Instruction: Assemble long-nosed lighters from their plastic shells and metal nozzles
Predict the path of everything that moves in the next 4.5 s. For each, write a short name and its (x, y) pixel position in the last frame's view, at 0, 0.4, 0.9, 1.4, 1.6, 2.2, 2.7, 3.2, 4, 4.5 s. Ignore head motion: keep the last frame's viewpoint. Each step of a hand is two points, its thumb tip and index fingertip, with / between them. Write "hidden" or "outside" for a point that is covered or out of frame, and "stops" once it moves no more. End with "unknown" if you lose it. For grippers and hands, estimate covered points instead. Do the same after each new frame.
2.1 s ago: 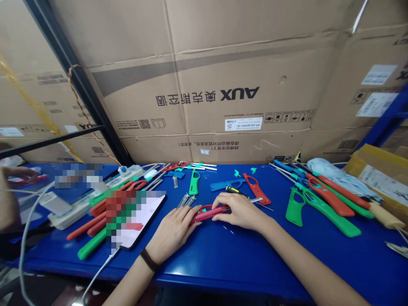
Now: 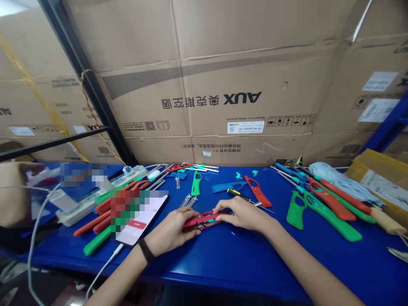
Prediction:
red long-nosed lighter: (205, 218) (206, 219) (207, 220) (206, 221) (206, 221) (207, 222) (207, 222) (206, 221) (206, 213) (214, 203)
left hand: (201, 230)/(204, 220) (194, 231)/(198, 216) (194, 233)/(197, 218) (190, 234)/(193, 220) (189, 235)/(193, 220) (190, 236)/(194, 221) (191, 234)/(194, 225) (192, 233)/(192, 228) (197, 222)/(195, 217) (210, 208)/(212, 218)
right hand: (218, 218)/(214, 216) (220, 222)/(219, 217) (223, 221)/(219, 219) (222, 223)/(219, 219) (222, 223)/(219, 220) (222, 222)/(220, 221) (222, 223)/(220, 223) (221, 223)/(221, 222) (213, 213)/(209, 210) (221, 188)/(223, 207)

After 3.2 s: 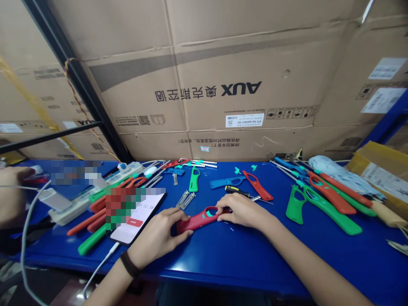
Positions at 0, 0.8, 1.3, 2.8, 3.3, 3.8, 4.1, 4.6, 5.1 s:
red long-nosed lighter: (204, 218) (203, 210) (211, 200) (213, 204) (211, 205) (210, 204) (193, 212) (177, 234) (214, 206)
black and yellow screwdriver: (235, 190) (235, 190) (235, 190) (235, 190) (235, 190) (235, 190) (235, 190) (239, 179) (232, 163)
left hand: (190, 230)/(189, 225) (194, 220)/(193, 214) (208, 205)/(209, 215) (212, 215)/(211, 223) (211, 214)/(208, 223) (211, 215)/(207, 225) (191, 216)/(188, 233) (174, 233)/(166, 248) (229, 228)/(232, 225)
right hand: (219, 219)/(219, 219) (211, 210)/(207, 207) (218, 184)/(221, 203) (232, 173)/(225, 167) (224, 180)/(214, 178) (221, 181)/(213, 180) (220, 188)/(214, 187) (244, 185)/(244, 186) (236, 171)/(236, 166)

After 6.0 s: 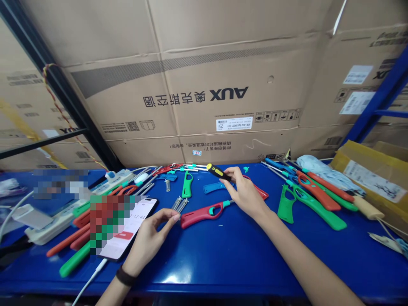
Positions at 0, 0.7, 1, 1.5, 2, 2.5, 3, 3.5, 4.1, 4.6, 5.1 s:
red long-nosed lighter: (208, 212) (208, 212) (208, 212) (205, 212) (202, 214) (207, 217) (201, 221) stops
black and yellow screwdriver: (217, 172) (216, 174) (216, 173) (212, 192) (206, 228) (221, 179) (185, 183) (177, 190) (175, 191) (179, 209) (191, 191)
left hand: (180, 215)/(179, 220) (183, 216)/(185, 219) (183, 219)/(185, 220) (186, 227)/(192, 216) (187, 223)/(192, 216) (186, 233)/(194, 220) (184, 233)/(183, 218) (185, 235)/(185, 222) stops
right hand: (223, 180)/(223, 175) (222, 182)/(223, 177) (222, 182)/(223, 176) (211, 201)/(209, 191) (208, 212)/(206, 215) (217, 187)/(218, 176) (188, 178)/(180, 186) (180, 185)/(174, 193) (177, 190)/(171, 197) (162, 204)/(168, 201) (175, 185)/(177, 198)

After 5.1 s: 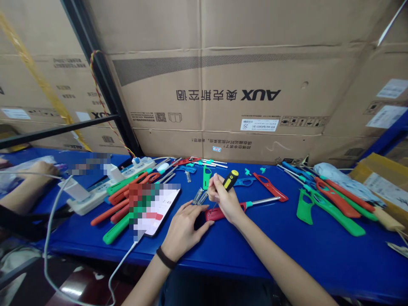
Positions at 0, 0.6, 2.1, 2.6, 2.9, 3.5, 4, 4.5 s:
black and yellow screwdriver: (229, 181) (218, 183) (207, 183) (209, 185) (208, 184) (209, 184) (206, 186) (209, 187)
right hand: (213, 174)/(210, 186) (202, 180)/(201, 190) (203, 188)/(207, 180) (213, 178)/(202, 182) (208, 182)/(205, 180) (203, 188)/(207, 178) (207, 182)/(204, 183) (213, 178)/(206, 182)

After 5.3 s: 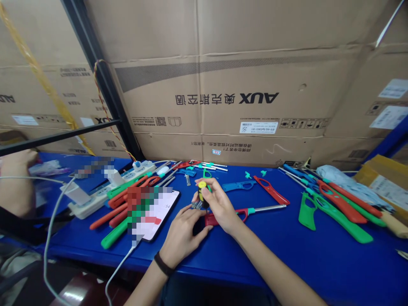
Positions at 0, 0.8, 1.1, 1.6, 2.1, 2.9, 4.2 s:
red long-nosed lighter: (233, 216) (224, 219) (226, 215) (144, 185) (141, 186) (134, 188) (134, 188)
black and yellow screwdriver: (203, 193) (279, 168) (279, 184) (265, 198) (266, 196) hidden hidden
blue lighter shell half: (188, 172) (188, 172) (188, 172) (188, 172) (188, 172) (201, 157) (246, 211)
left hand: (209, 226)/(210, 216) (202, 224)/(204, 218) (222, 222)/(217, 214) (145, 189)/(137, 189) unknown
right hand: (205, 187)/(200, 186) (276, 162)/(278, 162) (270, 176)/(272, 175) (258, 203)/(255, 188) (261, 200)/(253, 190) (248, 201)/(245, 189) (254, 191)/(247, 189)

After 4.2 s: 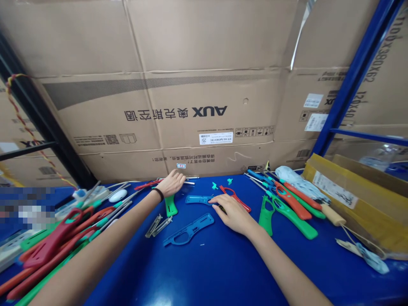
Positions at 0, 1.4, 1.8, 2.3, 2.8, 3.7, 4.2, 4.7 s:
blue lighter shell half: (190, 230) (190, 230) (190, 230) (190, 230) (190, 230) (194, 238) (176, 265) (175, 273)
blue lighter shell half: (201, 199) (204, 211) (210, 214) (206, 216) stops
metal nozzle with green collar and wires: hidden (167, 167) (166, 177) (176, 188) (210, 184) (220, 185) (219, 188) (215, 190)
red lighter shell half: (147, 184) (188, 198) (191, 201) stops
left hand: (187, 185)/(190, 179) (160, 162)/(154, 165) (160, 172)/(154, 175) (171, 178)/(169, 176) (196, 193)/(205, 199) (181, 250)/(186, 234) (175, 214)/(187, 212) (165, 294)/(165, 248)
right hand: (214, 206)/(208, 204) (215, 203)/(211, 203) (209, 195)/(205, 190) (183, 186)/(180, 191) (208, 184)/(206, 186) (212, 188)/(214, 184) (210, 190)/(213, 186) (206, 194)/(208, 192)

